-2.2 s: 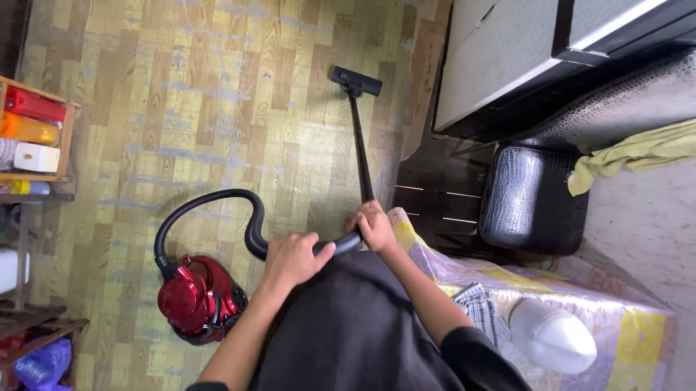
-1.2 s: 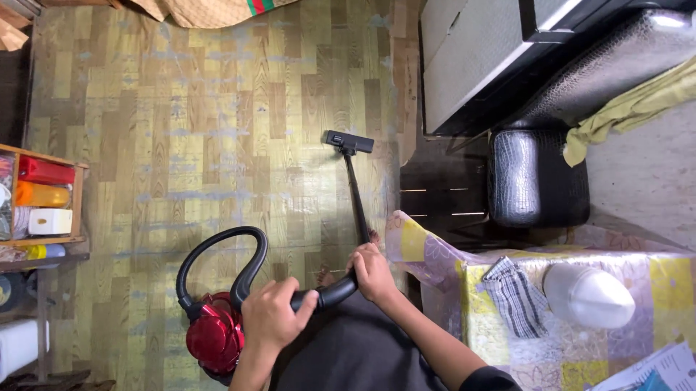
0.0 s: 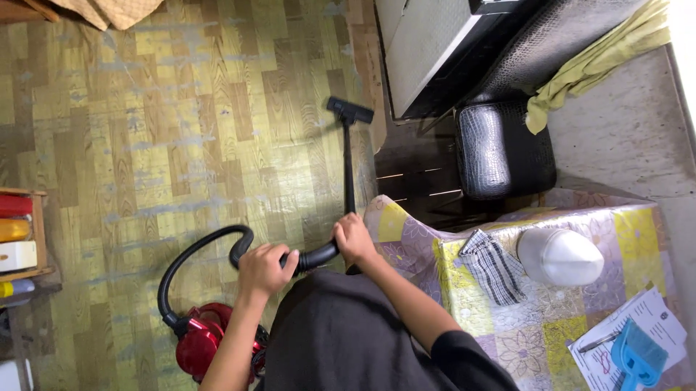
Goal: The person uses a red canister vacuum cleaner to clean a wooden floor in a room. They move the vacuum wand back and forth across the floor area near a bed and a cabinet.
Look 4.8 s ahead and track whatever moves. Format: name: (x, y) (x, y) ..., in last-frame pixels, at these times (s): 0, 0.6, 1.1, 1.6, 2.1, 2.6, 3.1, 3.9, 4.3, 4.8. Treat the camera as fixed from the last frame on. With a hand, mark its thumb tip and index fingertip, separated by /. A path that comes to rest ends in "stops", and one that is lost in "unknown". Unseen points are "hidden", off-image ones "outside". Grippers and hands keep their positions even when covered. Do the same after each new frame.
black vacuum wand with floor head and hose: (349, 182) (368, 162) (388, 96) (363, 111) (330, 140) (322, 130) (300, 177) (287, 98) (285, 87) (288, 155)
left hand: (297, 253)/(287, 259) (327, 231)/(310, 243) (364, 154)/(352, 164) (332, 175)/(321, 187) (306, 215)/(296, 230) (306, 205)/(297, 215) (294, 262)/(282, 267) (271, 171)/(265, 181) (262, 154)/(257, 168) (261, 229)/(251, 245)
right hand: (335, 225)/(336, 239) (358, 207)/(356, 223) (385, 138)/(383, 155) (359, 155)/(357, 172) (340, 180)/(340, 201) (329, 174)/(331, 188) (311, 222)/(323, 235) (293, 141)/(299, 155) (287, 131)/(294, 145) (287, 192)/(302, 211)

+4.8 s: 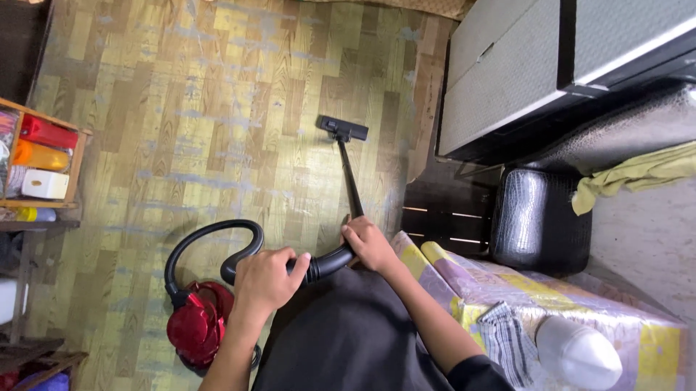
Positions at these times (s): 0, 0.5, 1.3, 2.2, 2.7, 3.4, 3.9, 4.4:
black vacuum wand with floor head and hose: (352, 190) (361, 149) (378, 106) (367, 123) (346, 143) (330, 165) (327, 169) (342, 172)
left hand: (309, 257)/(293, 267) (319, 210)/(310, 221) (336, 174)/(315, 175) (313, 186)/(304, 204) (290, 199)/(279, 212) (277, 223)/(264, 236) (279, 236)/(270, 242) (296, 241)/(285, 249)
right hand: (341, 225)/(348, 246) (346, 182)/(350, 195) (358, 138)/(361, 157) (347, 169)/(353, 182) (331, 180)/(337, 196) (316, 202)/(317, 214) (320, 211)/(321, 221) (330, 213)/(332, 224)

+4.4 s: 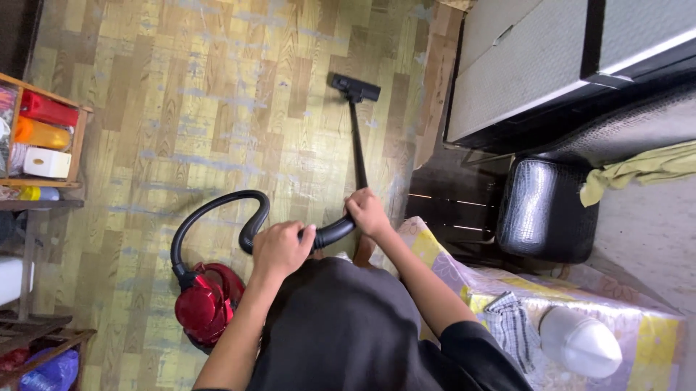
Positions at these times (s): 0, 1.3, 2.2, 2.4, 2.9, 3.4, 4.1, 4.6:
black vacuum wand with floor head and hose: (359, 160) (362, 172) (314, 179) (299, 176) (291, 127) (287, 161) (314, 117) (305, 171)
left hand: (315, 230)/(302, 237) (316, 249)/(301, 261) (271, 261)/(258, 269) (258, 257)/(247, 266) (257, 196)/(251, 205) (249, 241)/(239, 248) (276, 189)/(266, 200) (256, 240)/(248, 253)
right hand: (345, 201)/(346, 211) (346, 208)/(355, 224) (309, 222)/(312, 236) (296, 218)/(304, 233) (291, 168)/(295, 180) (288, 209)/(297, 223) (304, 162)/(307, 175) (299, 213)/(301, 230)

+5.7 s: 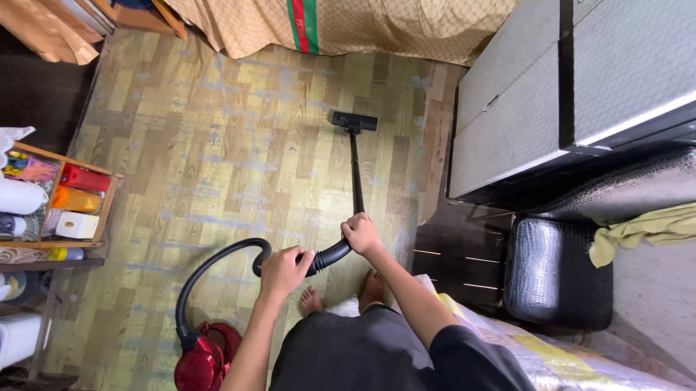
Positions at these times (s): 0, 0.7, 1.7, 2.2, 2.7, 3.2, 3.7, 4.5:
black vacuum wand with floor head and hose: (357, 187) (378, 164) (366, 150) (374, 195) (384, 128) (394, 125) (400, 184) (366, 254)
left hand: (312, 253)/(304, 258) (343, 230)/(333, 243) (337, 211)/(321, 222) (320, 265)/(309, 275) (341, 182)/(331, 190) (360, 181)/(348, 184) (353, 243)/(343, 259) (323, 340)/(307, 327)
right hand: (339, 227)/(344, 238) (372, 200)/(377, 217) (363, 192)/(364, 204) (357, 234)/(360, 252) (365, 165)/(366, 179) (388, 165)/(380, 175) (407, 220)/(393, 236) (371, 289)/(359, 303)

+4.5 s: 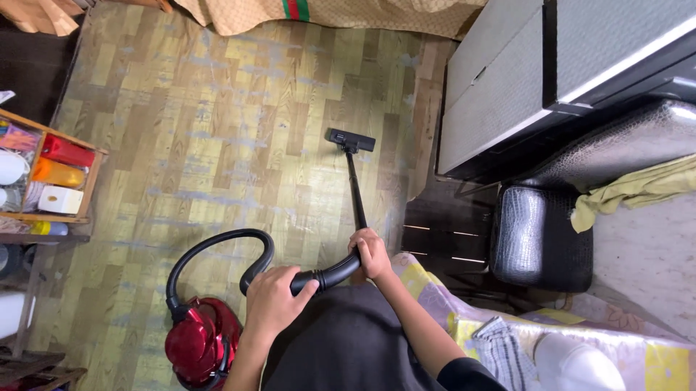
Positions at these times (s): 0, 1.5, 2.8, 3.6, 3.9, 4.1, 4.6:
black vacuum wand with floor head and hose: (357, 202) (392, 98) (379, 172) (413, 155) (417, 135) (421, 119) (411, 141)
left hand: (315, 281)/(298, 272) (349, 139)/(335, 150) (319, 212)/(302, 227) (358, 197)/(342, 216) (373, 178)/(355, 197) (379, 159)/(363, 178) (363, 187)/(347, 204)
right hand: (361, 237)/(350, 253) (376, 124)/(371, 139) (365, 202)/(358, 215) (403, 187)/(392, 210) (403, 172)/(396, 190) (406, 156)/(400, 172) (392, 181)/(388, 197)

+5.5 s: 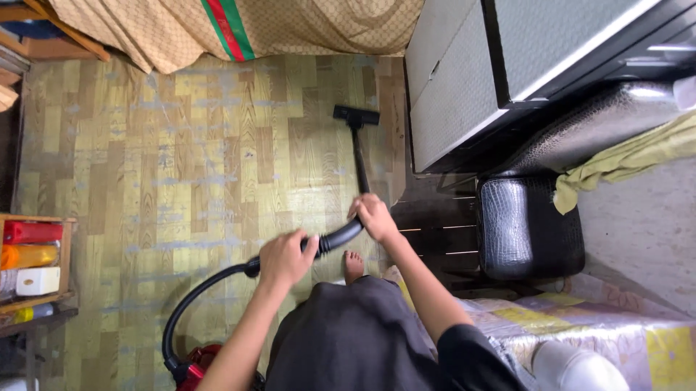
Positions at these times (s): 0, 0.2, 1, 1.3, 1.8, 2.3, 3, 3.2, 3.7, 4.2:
black vacuum wand with floor head and hose: (361, 172) (368, 134) (338, 224) (329, 220) (304, 283) (310, 229) (335, 154) (330, 176) (300, 264) (304, 237)
left hand: (319, 239)/(307, 245) (329, 189)/(317, 199) (291, 304)/(279, 312) (279, 294)/(272, 305) outside/(248, 382) (280, 328)/(259, 312) (312, 243)/(289, 241) (307, 270)/(281, 270) (262, 378)/(228, 377) (261, 341)/(239, 333)
right hand: (353, 202)/(349, 211) (362, 162)/(358, 173) (340, 264)/(333, 280) (332, 249)/(327, 266) (305, 314)/(305, 333) (302, 272)/(307, 274) (331, 192)/(333, 205) (328, 216)/(327, 231) (294, 300)/(298, 318) (294, 270)/(299, 285)

